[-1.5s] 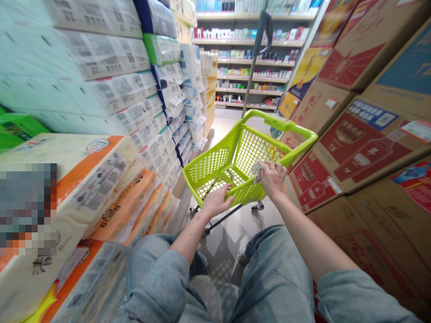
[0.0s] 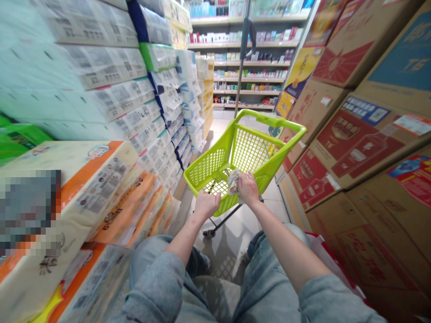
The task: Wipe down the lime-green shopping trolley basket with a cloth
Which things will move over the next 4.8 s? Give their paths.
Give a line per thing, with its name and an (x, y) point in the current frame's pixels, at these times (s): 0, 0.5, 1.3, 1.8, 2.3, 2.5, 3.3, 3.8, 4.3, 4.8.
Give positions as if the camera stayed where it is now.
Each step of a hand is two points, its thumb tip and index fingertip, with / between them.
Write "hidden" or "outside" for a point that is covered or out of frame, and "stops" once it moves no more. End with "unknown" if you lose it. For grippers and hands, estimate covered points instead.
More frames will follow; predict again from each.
grey-white cloth: (234, 181) (244, 186) (237, 203) (255, 184) (241, 202) (247, 193) (259, 182) (242, 197) (253, 183) (245, 190)
left hand: (220, 194)/(214, 202) (234, 195)/(229, 202) (233, 196)/(228, 199) (231, 196)/(226, 202) (228, 196)/(223, 201) (226, 196)/(220, 203) (225, 197)/(217, 205) (224, 196)/(219, 204) (233, 198)/(227, 206) (237, 197)/(232, 204)
right hand: (239, 178)/(236, 175) (251, 189)/(244, 177) (240, 200)/(235, 197) (258, 179)/(256, 174) (241, 194)/(238, 193) (252, 184)/(249, 183) (260, 174)/(259, 171) (238, 185)/(235, 182) (253, 168)/(254, 172) (241, 184)/(242, 187)

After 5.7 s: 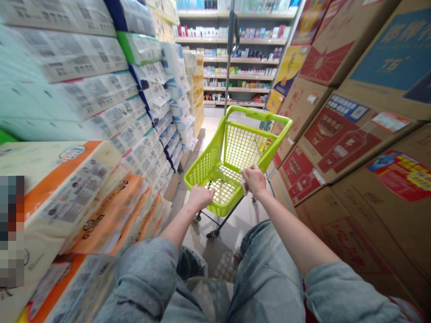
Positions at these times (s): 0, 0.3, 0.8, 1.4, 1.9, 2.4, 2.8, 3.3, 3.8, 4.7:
lime-green shopping trolley: (234, 162) (232, 160) (230, 160) (233, 162) (232, 162) (229, 159) (229, 157) stops
grey-white cloth: (244, 184) (245, 179) (233, 199) (244, 196) (240, 200) (247, 194) (249, 206) (251, 201) (243, 211) (237, 211)
left hand: (216, 190)/(210, 196) (216, 191)/(211, 196) (217, 189)/(212, 195) (223, 193)/(219, 199) (224, 192)/(220, 198) (229, 191)/(224, 198) stops
right hand: (242, 171)/(244, 177) (243, 168)/(244, 173) (231, 188)/(230, 187) (242, 185)/(241, 184) (238, 199)/(238, 195) (250, 186)/(249, 186) (252, 198)/(253, 198) (258, 185)/(258, 191) (248, 203)/(248, 205) (244, 207)/(241, 203)

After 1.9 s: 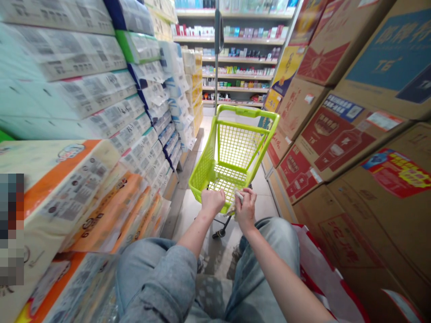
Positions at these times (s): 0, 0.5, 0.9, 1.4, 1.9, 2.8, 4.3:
grey-white cloth: (238, 198) (245, 192) (248, 204) (249, 200) (242, 209) (236, 209) (235, 210)
left hand: (223, 191)/(219, 197) (228, 189)/(223, 196) (228, 188)/(223, 195) (231, 189)/(225, 195) (233, 188)/(227, 194) (230, 188)/(225, 194) (229, 189)/(224, 193)
right hand: (237, 197)/(237, 194) (248, 184)/(247, 185) (250, 197)/(251, 197) (257, 184)/(256, 189) (247, 201)/(246, 203) (242, 205)/(239, 201) (240, 203)/(237, 199)

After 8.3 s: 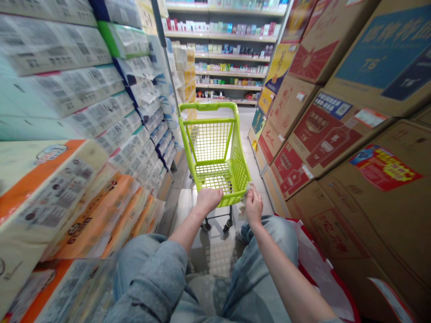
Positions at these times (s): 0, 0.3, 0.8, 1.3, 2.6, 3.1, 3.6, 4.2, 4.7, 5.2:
grey-white cloth: (248, 193) (240, 202) (246, 201) (245, 201) (251, 182) (235, 192) (240, 192) (234, 190) (236, 192) (254, 192)
right hand: (252, 191)/(252, 185) (242, 199)/(239, 195) (249, 196)/(247, 191) (247, 198)/(246, 196) (250, 184)/(246, 181) (234, 189)/(235, 194) (236, 185)/(238, 192) (238, 198)/(236, 185) (239, 198)/(234, 187) (258, 193)/(254, 185)

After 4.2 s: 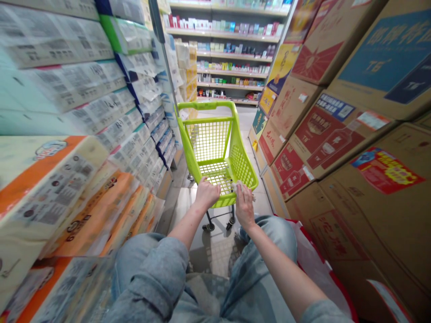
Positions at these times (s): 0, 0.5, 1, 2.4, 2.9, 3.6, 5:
grey-white cloth: (235, 190) (237, 191) (255, 193) (241, 203) (237, 209) (241, 210) (233, 210)
right hand: (239, 198)/(237, 185) (240, 198)/(235, 187) (259, 193)/(256, 185) (248, 200)/(245, 199) (241, 207)/(239, 203) (246, 207)/(244, 202) (234, 208)/(231, 205)

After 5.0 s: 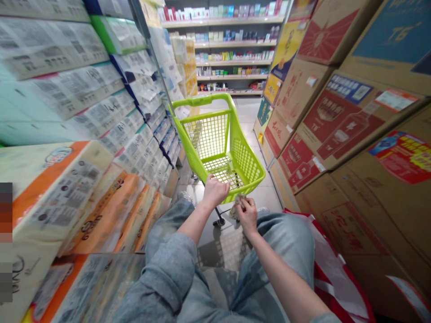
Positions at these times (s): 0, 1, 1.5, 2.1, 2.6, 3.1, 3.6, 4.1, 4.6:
lime-green shopping trolley: (215, 150) (215, 148) (214, 149) (213, 150) (212, 150) (209, 151) (205, 152) (205, 153) (210, 152)
grey-white cloth: (237, 206) (236, 204) (231, 204) (234, 206) (250, 186) (251, 185) (247, 183) (238, 191) (249, 190)
left hand: (230, 183)/(224, 190) (232, 180)/(226, 188) (230, 181)/(225, 188) (228, 181)/(223, 188) (229, 181)/(223, 189) (230, 182)/(224, 191) (231, 183)/(228, 192) (233, 183)/(234, 190) (226, 181)/(224, 177)
right hand: (239, 204)/(235, 201) (238, 202)/(235, 201) (229, 206)/(226, 204) (235, 204)/(232, 200) (253, 185)/(251, 176) (256, 178)/(254, 173) (252, 172)/(248, 171) (242, 181)/(241, 179) (250, 178)/(250, 179)

